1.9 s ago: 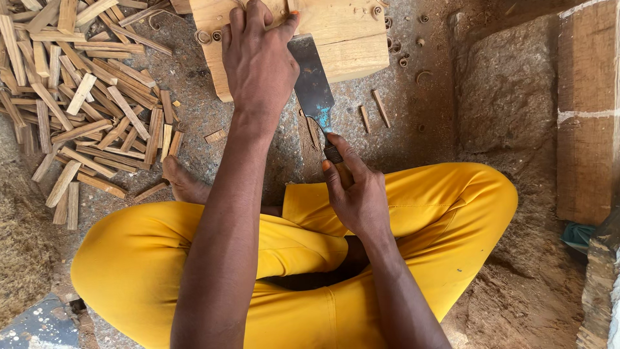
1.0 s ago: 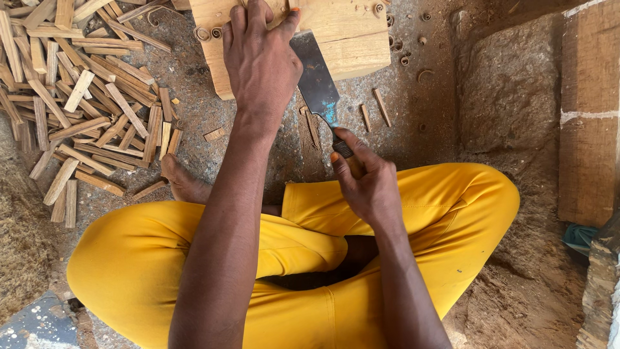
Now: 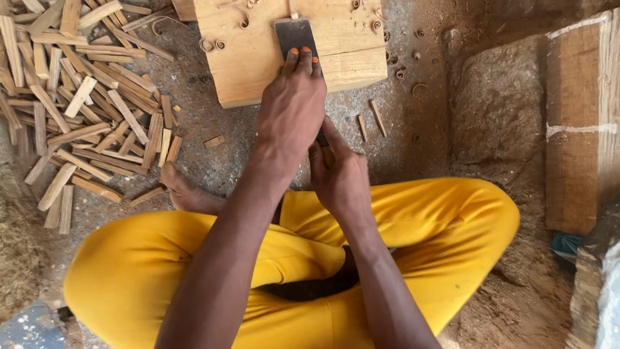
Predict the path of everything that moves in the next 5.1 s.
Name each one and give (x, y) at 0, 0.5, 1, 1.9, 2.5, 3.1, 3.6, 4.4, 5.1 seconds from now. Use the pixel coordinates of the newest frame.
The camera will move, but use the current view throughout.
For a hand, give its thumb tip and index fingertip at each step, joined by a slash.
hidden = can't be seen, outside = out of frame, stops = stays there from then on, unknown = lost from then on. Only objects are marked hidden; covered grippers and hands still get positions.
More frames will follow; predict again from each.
wide chisel with wooden handle: (312, 102) (300, 66) (329, 83) (349, 63) (356, 79) (358, 105) (361, 110) (336, 117) (336, 116)
thin pale wooden stick: (293, 7) (293, 7) (293, 7) (323, 14) (322, 4) (313, 2) (318, 11) (305, 15) (303, 15)
left hand: (308, 83)/(307, 60) (290, 50)/(301, 22) (290, 59)/(289, 24) (313, 40)/(302, 39) (309, 41)/(300, 13) (292, 53)/(301, 20) stops
right hand: (316, 149)/(325, 118) (300, 109)/(309, 77) (329, 129)/(335, 100) (345, 101)/(354, 80) (353, 121)/(361, 100) (356, 146)/(365, 125) (358, 158)/(366, 131) (339, 162)/(346, 134) (340, 161)/(346, 133)

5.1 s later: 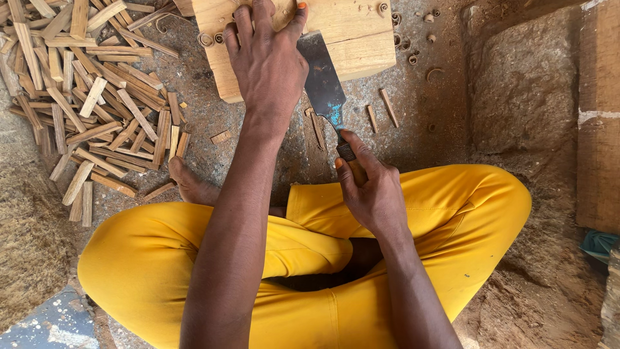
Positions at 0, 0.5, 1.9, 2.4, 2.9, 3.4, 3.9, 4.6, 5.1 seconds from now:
wide chisel with wooden handle: (333, 113) (323, 99) (352, 115) (330, 116) (331, 114) stops
thin pale wooden stick: (296, 5) (298, 7) (295, 18) (297, 17) (300, 16) (300, 16) (300, 16) hidden hidden
left hand: (286, 44)/(297, 12) (303, 90)/(314, 59) (274, 56)/(295, 9) (283, 51)/(292, 8) (285, 51)/(293, 10) (285, 51)/(294, 10) (286, 50)/(293, 10) (281, 52)/(292, 9) (274, 60)/(288, 9)
right hand: (338, 162)/(345, 132) (325, 147)/(331, 110) (353, 162)/(362, 135) (337, 165)/(342, 135) (337, 163)/(343, 132) (339, 164)/(344, 134) (338, 163)/(343, 135) (345, 156)/(349, 129) (339, 154)/(344, 127)

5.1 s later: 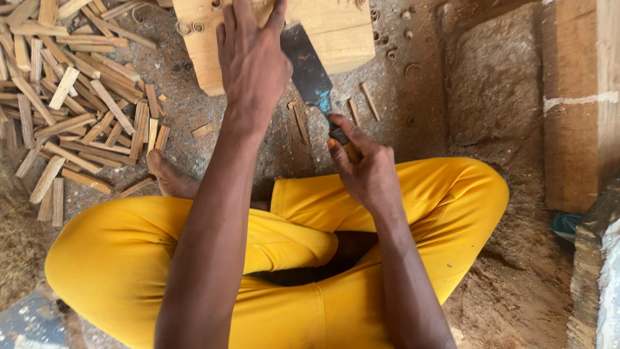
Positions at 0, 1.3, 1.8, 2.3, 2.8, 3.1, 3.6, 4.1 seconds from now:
wide chisel with wooden handle: (323, 100) (297, 72) (296, 48) (339, 47) (335, 103) (328, 95) (302, 38) (343, 67)
left hand: (264, 50)/outside (293, 47)/(290, 32) (288, 28)/(287, 21) (267, 56)/outside (257, 50)/outside (261, 49)/outside (266, 59)/outside (282, 36)/(283, 7)
right hand: (330, 142)/(335, 115) (302, 116)/(309, 85) (301, 93)/(307, 61) (338, 97)/(345, 68) (340, 149)/(349, 123) (332, 140)/(339, 112) (306, 84)/(311, 57) (339, 114)/(349, 89)

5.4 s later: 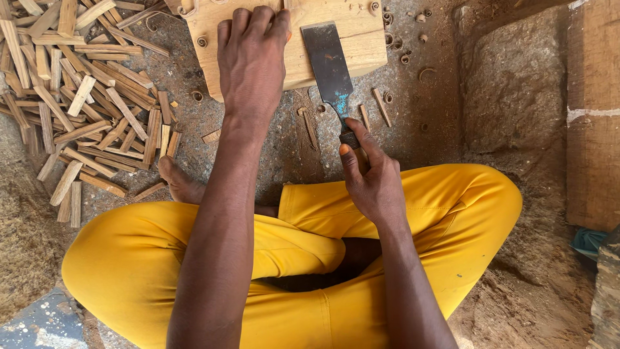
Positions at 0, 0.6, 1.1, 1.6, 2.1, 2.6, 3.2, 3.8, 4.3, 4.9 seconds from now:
wide chisel with wooden handle: (340, 103) (335, 111) (326, 110) (322, 110) (322, 110) (312, 87) (350, 58) (346, 110) (370, 104) (462, 95)
thin pale wooden stick: (286, 8) (294, 17) (292, 19) (289, 21) (291, 21) (295, 19) (301, 16) (291, 23) (279, 32) (403, 118)
left hand: (287, 37)/(282, 11) (264, 43)/(285, 5) (277, 43)/(284, 5) (275, 46)/(283, 2) (276, 44)/(282, 4) (291, 77)/(303, 50) (275, 32)/outside (294, 37)/(286, 14) (281, 20)/outside (360, 96)/(358, 85)
right hand: (341, 148)/(350, 122) (335, 160)/(344, 131) (327, 159)/(335, 130) (324, 160)/(332, 129) (324, 158)/(332, 128) (316, 133)/(320, 98) (342, 110)/(357, 82) (343, 154)/(355, 127) (392, 141)/(359, 117) (472, 137)/(448, 105)

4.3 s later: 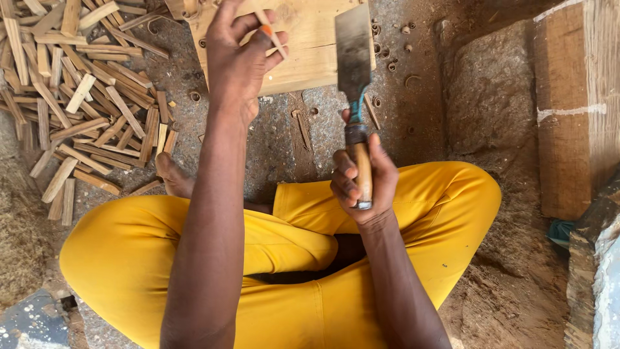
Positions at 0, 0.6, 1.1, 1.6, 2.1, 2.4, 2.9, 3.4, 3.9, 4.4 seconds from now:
wide chisel with wooden handle: (356, 102) (438, 92) (385, 92) (351, 98) (351, 98) (353, 95) (351, 92) (347, 92) (341, 94) (335, 97)
thin pale wooden stick: (271, 32) (385, 107) stops
flat brown wooden stick: hidden hidden hidden hidden hidden (156, 48) (270, 20) (278, 30) (273, 19) (273, 18)
left hand: (273, 26)/outside (347, 97)/(345, 88) (169, 30)/(162, 32) (141, 108)/(113, 98) (134, 111)/(129, 101) (130, 39)/(140, 25) (275, 31)/(272, 19) (284, 60)/(279, 56) (278, 46)/(265, 20) (280, 47)/(272, 27)
right hand: (377, 135)/(346, 114) (449, 130)/(426, 101) (399, 128)/(372, 103) (376, 127)/(343, 110) (369, 126)/(341, 110) (368, 125)/(342, 111) (364, 123)/(344, 129) (358, 124)/(339, 114) (338, 132)/(346, 108) (328, 144)/(349, 110)

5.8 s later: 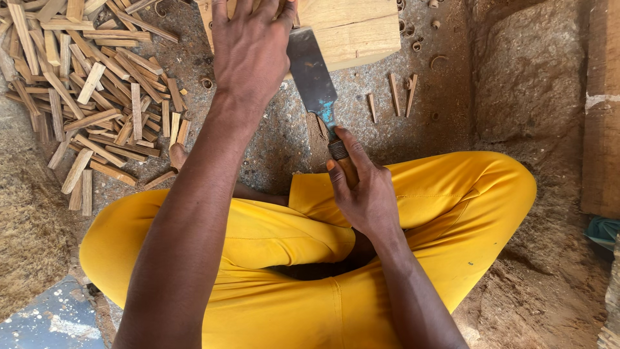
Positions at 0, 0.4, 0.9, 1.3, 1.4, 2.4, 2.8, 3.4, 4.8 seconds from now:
wide chisel with wooden handle: (325, 110) (325, 108) (325, 108) (322, 107) (322, 107) (303, 79) (281, 40) (313, 79) (300, 73)
flat brown wooden stick: (294, 12) (298, 11) (297, 12) (296, 13) (296, 12) outside outside outside hidden
left hand: (274, 31)/outside (268, 31)/(287, 1) (269, 31)/(287, 2) (271, 32)/(287, 5) (270, 32)/(287, 4) (308, 67)/(303, 49) (291, 30)/(293, 5) (344, 76)/(322, 30) (276, 53)/(286, 32)
right hand: (329, 165)/(340, 128) (329, 164)/(338, 127) (329, 163)/(338, 127) (327, 164)/(336, 126) (327, 163)/(335, 126) (297, 137)/(311, 136) (281, 81)/(291, 80) (310, 120)/(309, 119) (303, 130)/(311, 96)

